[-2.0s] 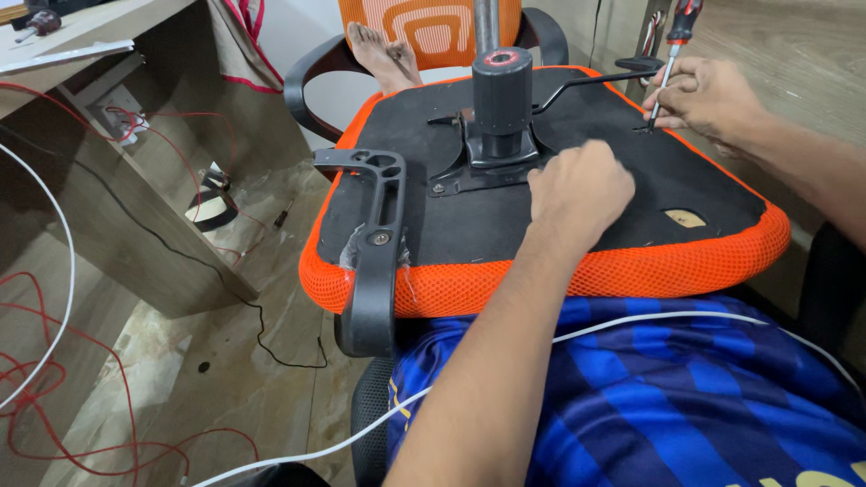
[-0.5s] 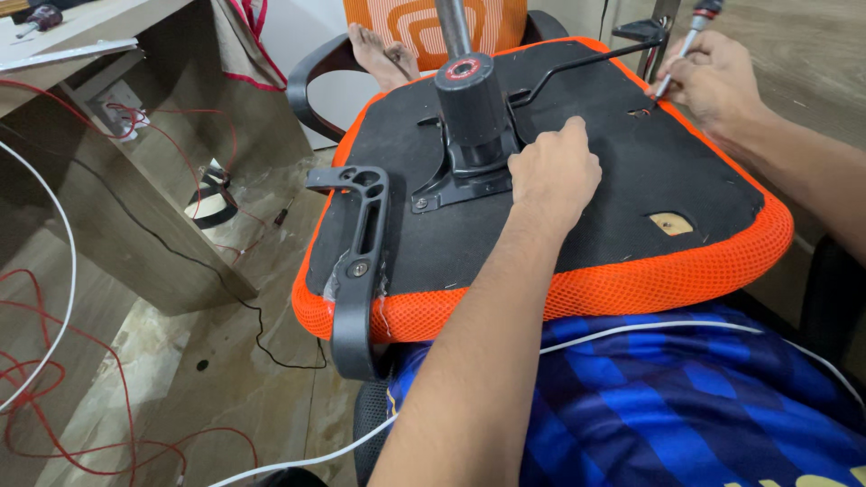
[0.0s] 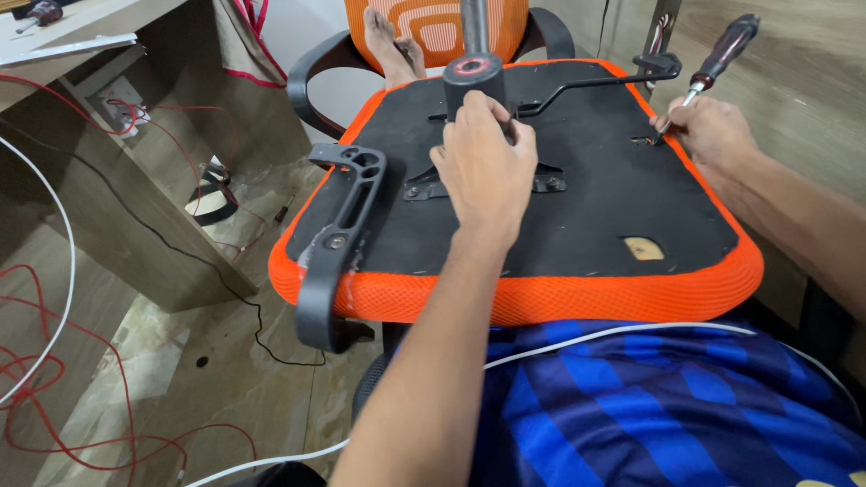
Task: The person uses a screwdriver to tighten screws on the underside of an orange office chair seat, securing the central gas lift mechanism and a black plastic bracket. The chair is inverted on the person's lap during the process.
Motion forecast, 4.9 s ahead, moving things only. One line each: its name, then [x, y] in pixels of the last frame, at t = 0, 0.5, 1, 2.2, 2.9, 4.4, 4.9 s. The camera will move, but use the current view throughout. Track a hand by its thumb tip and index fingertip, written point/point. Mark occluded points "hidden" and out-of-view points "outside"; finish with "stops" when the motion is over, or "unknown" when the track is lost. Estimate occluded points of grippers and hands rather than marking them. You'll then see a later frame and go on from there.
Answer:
red and black screwdriver: [698, 85] [702, 74] [669, 54] [663, 56] [657, 52] [661, 44] [664, 41]
left hand: [515, 122]/[499, 116] [619, 123]/[617, 130] [630, 137]/[624, 143] [634, 115]/[629, 104] [644, 130]/[639, 126] stops
right hand: [671, 112]/[666, 113] [673, 115]/[670, 108] [653, 94]/[648, 93] [649, 93]/[642, 95] [649, 104]/[638, 105] [668, 28]/[654, 12] [659, 37]/[655, 24]

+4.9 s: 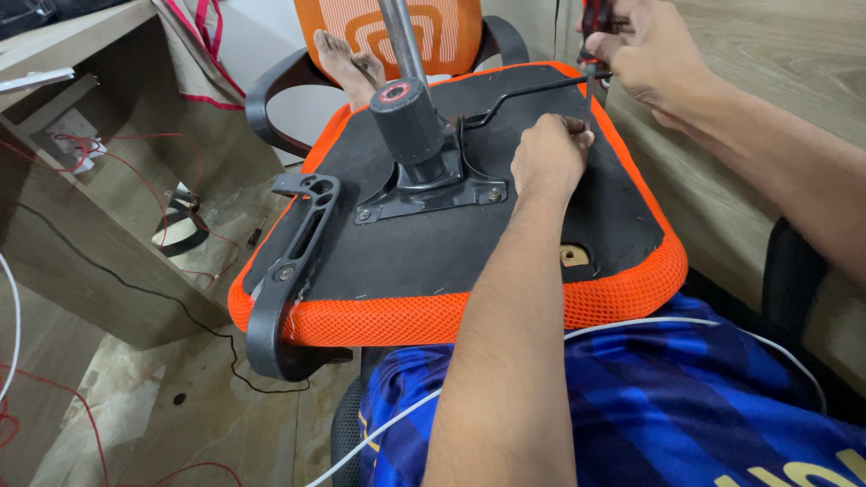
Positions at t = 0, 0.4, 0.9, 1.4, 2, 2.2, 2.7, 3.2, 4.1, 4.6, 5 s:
red and black screwdriver: [593, 46] [588, 42] [571, 47] [589, 48] [575, 51] [579, 44] [581, 39] [573, 40] [582, 43] stops
right hand: [587, 42]/[582, 30] [574, 46]/[580, 38] [573, 42]/[552, 20] [592, 27]/[578, 24] [574, 31]/[554, 17] [567, 45]/[568, 34] [571, 38]/[577, 40] [563, 33]/[569, 32] [567, 33]/[573, 35] [566, 39]/[566, 26] [584, 43]/[567, 33]

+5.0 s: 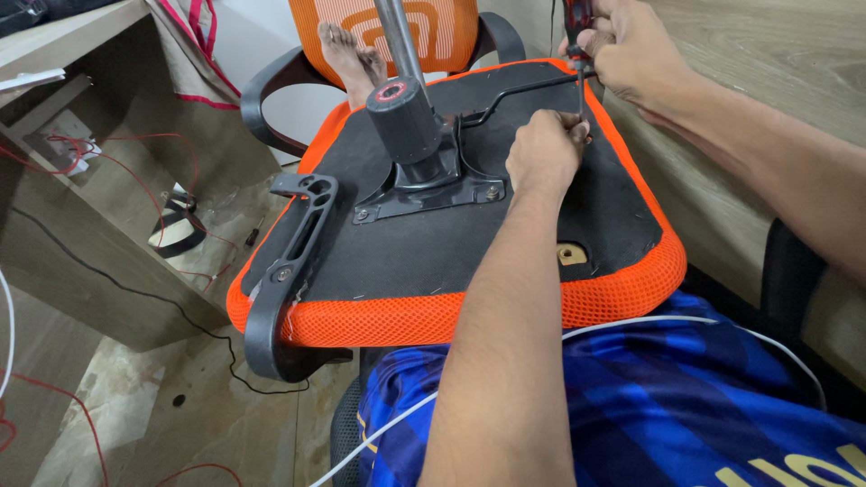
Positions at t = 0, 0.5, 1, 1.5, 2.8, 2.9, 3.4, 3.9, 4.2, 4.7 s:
right hand: [581, 37]/[564, 27] [579, 40]/[568, 28] [577, 46]/[573, 25] [564, 40]/[571, 43] [558, 48]/[562, 34] [568, 43]/[565, 30] [556, 34]/[565, 34] [553, 32]/[560, 32] [575, 28]/[565, 33] [555, 25]/[561, 19]

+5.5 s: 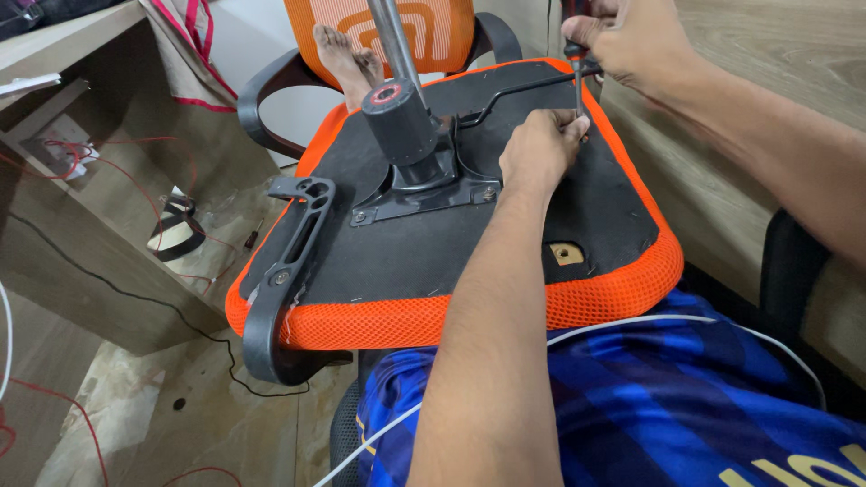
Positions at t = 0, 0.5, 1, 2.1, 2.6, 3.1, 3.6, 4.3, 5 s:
red and black screwdriver: [575, 45] [570, 46] [564, 42] [550, 39] [560, 39] [567, 35] [556, 42] stops
right hand: [568, 25]/[572, 27] [553, 26]/[567, 24] [556, 40]/[571, 40] [544, 59]/[557, 11] [556, 50]/[551, 21] [557, 51]/[562, 41] [557, 50]/[546, 26] [570, 42]/[563, 24] [559, 53]/[556, 36]

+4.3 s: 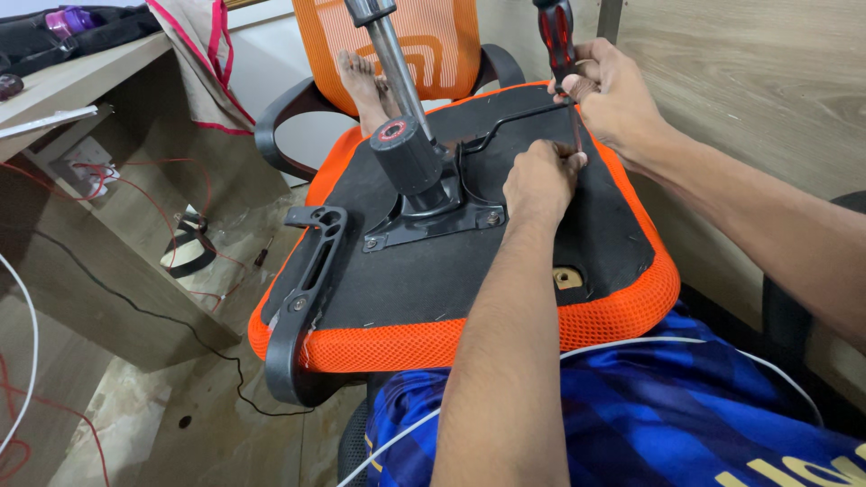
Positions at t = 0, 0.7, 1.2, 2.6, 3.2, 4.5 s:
right hand: [570, 79]/[563, 61] [559, 88]/[557, 72] [559, 85]/[559, 80] [549, 83]/[553, 79] [568, 72]/[559, 57] [566, 70]/[554, 61]

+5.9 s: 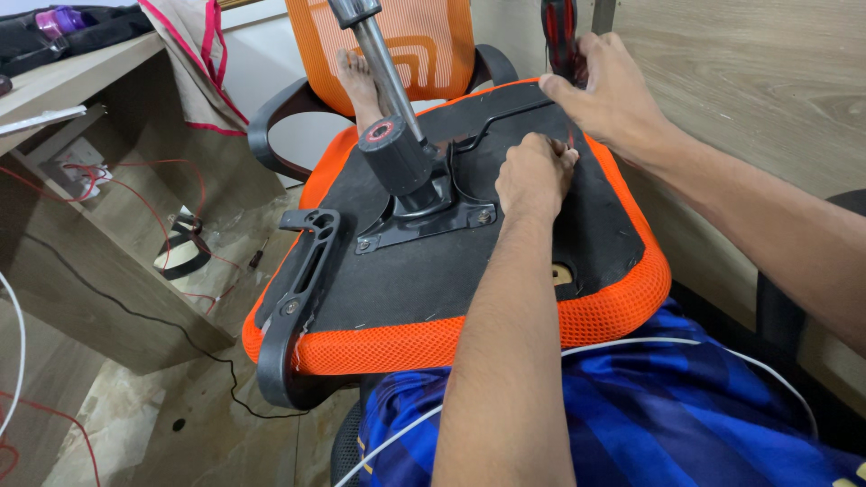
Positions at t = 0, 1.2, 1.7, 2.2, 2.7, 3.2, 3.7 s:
right hand: [553, 84]/[567, 75] [562, 63]/[566, 52] [561, 74]/[549, 52] [557, 73]/[544, 67] [561, 77]/[561, 65] [556, 78]/[560, 60] [547, 80]/[555, 76]

